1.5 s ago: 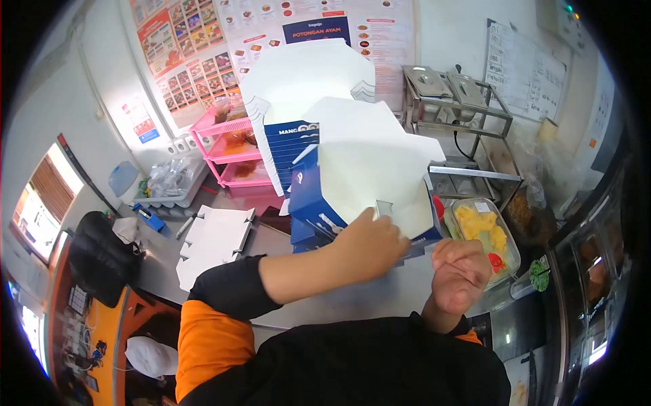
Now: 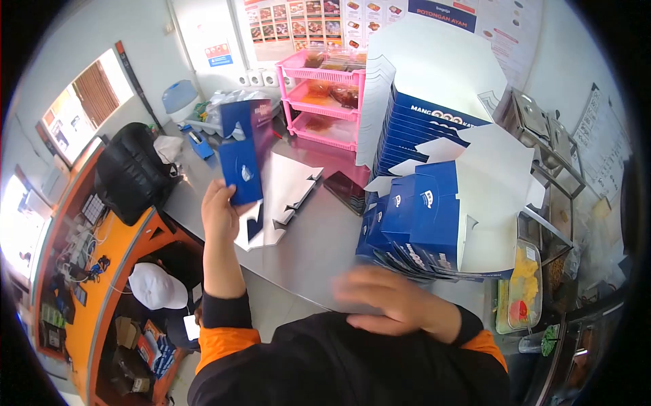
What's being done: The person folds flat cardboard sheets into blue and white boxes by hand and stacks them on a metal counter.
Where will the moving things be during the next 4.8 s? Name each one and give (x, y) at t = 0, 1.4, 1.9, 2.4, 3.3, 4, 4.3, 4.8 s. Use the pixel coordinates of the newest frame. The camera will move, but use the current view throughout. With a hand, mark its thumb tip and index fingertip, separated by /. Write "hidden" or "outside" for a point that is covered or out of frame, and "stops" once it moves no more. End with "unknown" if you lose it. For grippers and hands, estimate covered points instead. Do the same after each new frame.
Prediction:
blue and white cardboard box: (247, 157) (281, 307) (336, 340) outside (246, 373) (289, 373) (263, 372) (276, 375)
left hand: (230, 185)/(235, 180) (251, 302)/(264, 284) (330, 385)/(340, 354) outside/(328, 394) (203, 363)/(210, 353) (255, 370)/(266, 362) (256, 363)/(259, 348) (285, 390)/(296, 371)
right hand: (359, 331)/(341, 295) (323, 351)/(327, 347) (375, 371)/(359, 341) outside (315, 382)/(316, 369) (294, 404)/(289, 402) (314, 400)/(316, 391) (302, 405)/(305, 388)

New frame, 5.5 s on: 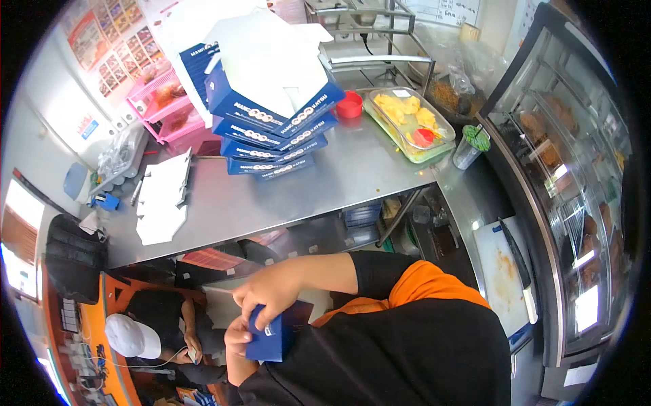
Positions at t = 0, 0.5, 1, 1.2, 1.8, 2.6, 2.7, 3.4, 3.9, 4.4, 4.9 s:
blue and white cardboard box: (273, 330) (212, 259) (346, 63) (300, 59) (286, 60) stops
blue and white cardboard box: (163, 198) (163, 198) (163, 198) (163, 198) (163, 198) (160, 192) (151, 186) (145, 189) (128, 206) (132, 212) (143, 218)
left hand: (242, 333)/(261, 310) (250, 311)/(254, 305) (172, 177)/(156, 170) (186, 175)/(176, 171) (184, 178)/(175, 177) (168, 181)/(168, 182) (152, 174)/(153, 174) (135, 221)/(143, 208) (118, 241)/(127, 216) (136, 209)/(139, 194) (180, 212)/(162, 193)
right hand: (273, 329)/(251, 320) (254, 287)/(250, 222) (399, 78)/(398, 65) (349, 45)/(348, 40) (332, 35)/(334, 32) (402, 65)/(393, 44) (327, 73)/(314, 54) (210, 249)/(172, 234) (223, 232)/(202, 223) (195, 211)/(190, 202) (198, 212)/(190, 199)

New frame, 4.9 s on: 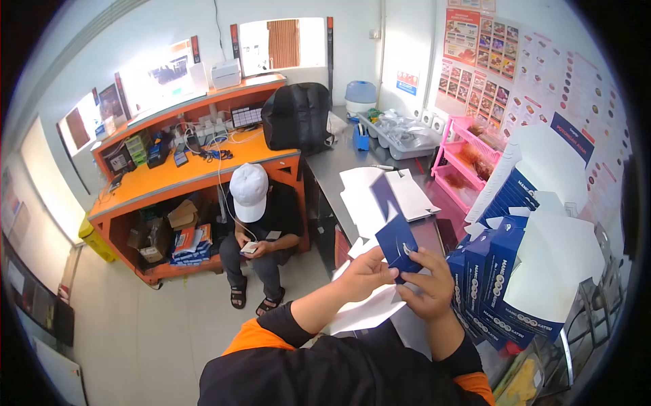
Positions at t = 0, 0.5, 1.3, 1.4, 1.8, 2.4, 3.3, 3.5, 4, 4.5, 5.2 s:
blue and white cardboard box: (387, 249) (403, 332) (383, 248) (380, 246) (380, 260) (402, 255) (401, 326) (427, 264) (543, 255) (538, 269) (538, 269)
left hand: (396, 268)/(407, 244) (396, 335)/(393, 333) (326, 278)/(343, 249) (332, 253)/(337, 243) (349, 245)/(354, 231) (397, 268)/(406, 259) (380, 324)/(406, 323) (396, 305)/(406, 291) (529, 284)/(527, 281) (552, 242)/(563, 228) (420, 219)/(416, 209)
right hand: (401, 286)/(410, 276) (406, 312)/(397, 299) (450, 223)/(443, 217) (454, 231)/(445, 224) (391, 292)/(391, 275) (399, 286)/(409, 262) (415, 338)/(415, 305) (447, 333)/(474, 304) (459, 370)/(472, 357) (467, 375)/(478, 366) (442, 350)/(449, 342)

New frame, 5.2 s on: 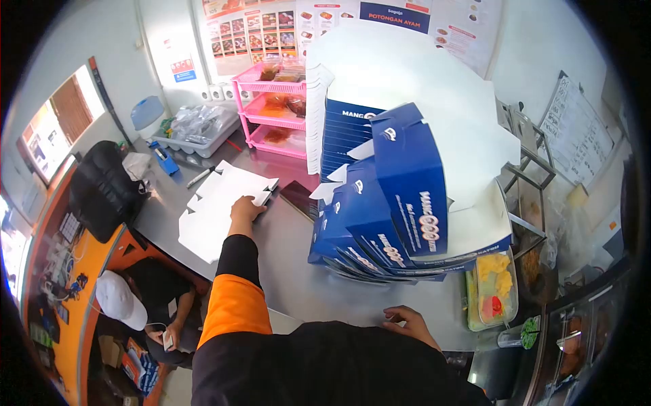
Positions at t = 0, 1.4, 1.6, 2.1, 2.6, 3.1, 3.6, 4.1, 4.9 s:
blue and white cardboard box: (224, 208) (199, 291) (203, 292) (302, 326) (345, 363) (252, 313) (224, 298) (245, 306) (259, 298)
left hand: (263, 208)/(252, 201) (198, 324)/(210, 299) (226, 332)/(231, 308) (341, 389)/(352, 373) (346, 394)/(356, 379) outside/(205, 349) outside/(203, 368) (204, 346)/(204, 328) (260, 332)/(271, 310)
right hand: (384, 326)/(385, 312) (276, 361)/(277, 356) (293, 366)/(292, 360) (349, 352)/(325, 312) (355, 393)/(336, 388) (354, 264)/(348, 248) (285, 251)/(283, 245) (281, 362)/(258, 374) (310, 360)/(296, 341)

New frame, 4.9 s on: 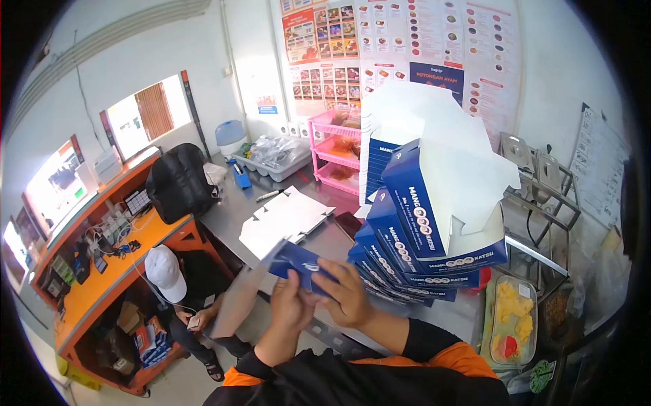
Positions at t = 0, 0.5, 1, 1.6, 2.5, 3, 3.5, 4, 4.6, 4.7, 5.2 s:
blue and white cardboard box: (295, 272) (315, 343) (317, 349) (524, 218) (494, 195) (505, 208) (482, 204) stops
blue and white cardboard box: (283, 220) (283, 220) (283, 220) (283, 220) (283, 220) (283, 220) (283, 220) (270, 186) (260, 226) (253, 246) (263, 275)
left hand: (288, 272)/(301, 261) (296, 345)/(311, 342) (289, 343)/(327, 328) (474, 280)/(498, 282) (315, 197)/(314, 185) (319, 228)/(314, 215) (313, 225)/(309, 220) (267, 170)/(270, 171) (225, 249)/(237, 237) (223, 261)/(227, 246) (262, 290)/(271, 275)
right hand: (316, 304)/(311, 279) (312, 328)/(301, 311) (328, 345)/(302, 321) (543, 339)/(565, 276) (543, 210)/(543, 204) (562, 206)/(567, 200) (534, 231)/(544, 223) (414, 290)/(426, 271) (271, 299)/(269, 289) (275, 310)/(275, 298) (286, 296)/(289, 288)

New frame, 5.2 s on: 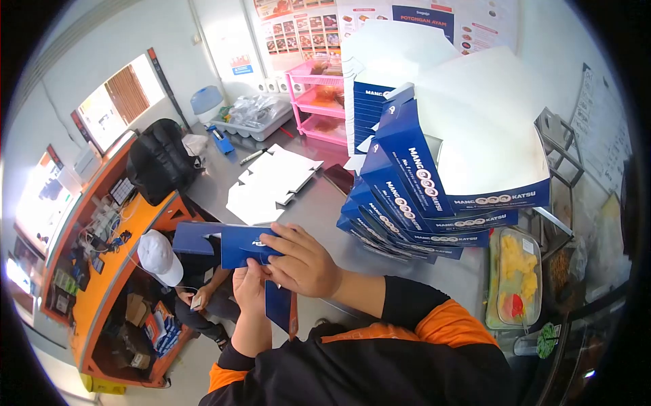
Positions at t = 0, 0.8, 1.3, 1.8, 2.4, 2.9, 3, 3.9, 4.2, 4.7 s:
blue and white cardboard box: (244, 252) (311, 296) (239, 254) (253, 262) (256, 249) (297, 331) (295, 331) (468, 125) (467, 136) (467, 136)
left hand: (248, 267)/(256, 249) (239, 296)/(285, 301) (199, 289)/(194, 274) (211, 276)/(211, 263) (265, 262)/(266, 236) (283, 334)/(313, 305) (281, 332)/(310, 304) (469, 175)/(493, 169) (308, 96)/(302, 76) (303, 189)/(295, 182)
right hand: (273, 273)/(275, 263) (287, 265)/(269, 259) (290, 206)/(280, 207) (269, 289)/(243, 289) (282, 276)/(272, 243) (301, 323)/(284, 310) (317, 330)/(283, 310) (476, 298)/(521, 279) (487, 291)/(501, 273) (440, 286)/(445, 273)

